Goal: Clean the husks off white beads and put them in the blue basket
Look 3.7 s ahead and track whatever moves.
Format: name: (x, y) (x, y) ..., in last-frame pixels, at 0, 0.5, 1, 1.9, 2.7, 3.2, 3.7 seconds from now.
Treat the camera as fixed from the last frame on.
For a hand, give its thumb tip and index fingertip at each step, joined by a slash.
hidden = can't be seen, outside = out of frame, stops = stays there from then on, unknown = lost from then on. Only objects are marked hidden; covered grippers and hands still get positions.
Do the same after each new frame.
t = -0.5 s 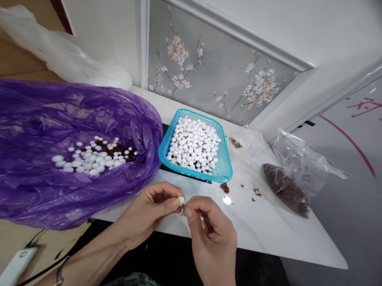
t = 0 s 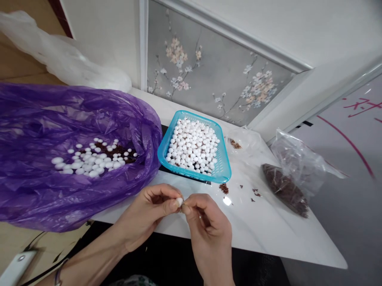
white bead: (180, 202) (180, 202) (180, 194) (182, 197) (181, 198) stops
small brown husk: (182, 207) (181, 207) (180, 199) (185, 203) stops
left hand: (181, 202)/(179, 201) (183, 203)/(181, 202) (182, 201)/(183, 193) (182, 203)/(185, 196) (180, 201)/(186, 199) (180, 201)/(184, 199) (183, 203)/(188, 198)
right hand: (186, 206)/(183, 210) (183, 203)/(188, 204) (194, 199)/(189, 205) (190, 203)/(186, 213) (200, 202)/(194, 206) (189, 211)/(184, 213) (190, 210)/(184, 211)

